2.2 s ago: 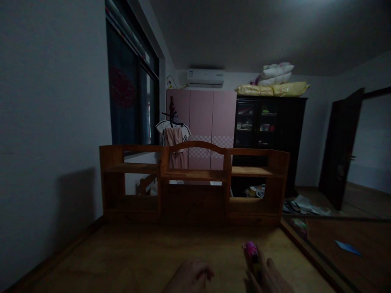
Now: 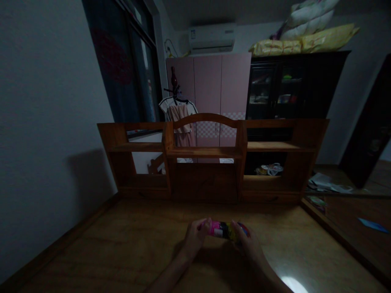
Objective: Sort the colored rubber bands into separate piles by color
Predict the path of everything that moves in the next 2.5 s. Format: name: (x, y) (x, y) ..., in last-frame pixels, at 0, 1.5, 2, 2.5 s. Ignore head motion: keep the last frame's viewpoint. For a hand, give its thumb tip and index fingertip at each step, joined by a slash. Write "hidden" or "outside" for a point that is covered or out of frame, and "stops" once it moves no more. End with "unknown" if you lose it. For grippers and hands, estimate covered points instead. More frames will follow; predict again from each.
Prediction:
clear plastic rubber band tube: (229, 231) (234, 225) stops
left hand: (208, 218)/(206, 231) (217, 228)/(215, 213) (217, 229)/(214, 213) (217, 227)/(215, 219)

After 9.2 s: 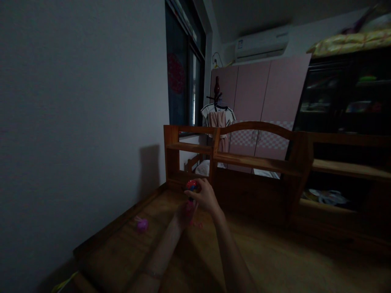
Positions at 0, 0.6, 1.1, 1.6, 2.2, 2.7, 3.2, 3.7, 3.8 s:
clear plastic rubber band tube: (192, 193) (197, 187) (200, 185) (201, 185) (200, 186) (203, 185) stops
bunch of colored rubber bands: (192, 195) (197, 188) (199, 187) (200, 186) stops
left hand: (190, 200)/(195, 196) (194, 194)/(200, 195) (191, 192)/(196, 188) (193, 192)/(198, 189) (193, 195)/(193, 190) (190, 196)/(193, 193) unknown
right hand: (187, 191)/(193, 183) (195, 185)/(200, 181) (200, 181)/(204, 183) (201, 181)/(206, 183) (199, 182)/(205, 183) (202, 182)/(209, 184) stops

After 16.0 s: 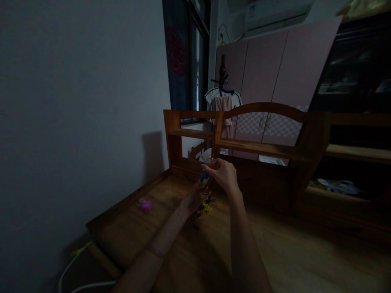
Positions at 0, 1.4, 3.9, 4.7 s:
right hand: (205, 166)/(213, 169) (201, 168)/(209, 169) (195, 175)/(200, 171) (200, 170)/(205, 171)

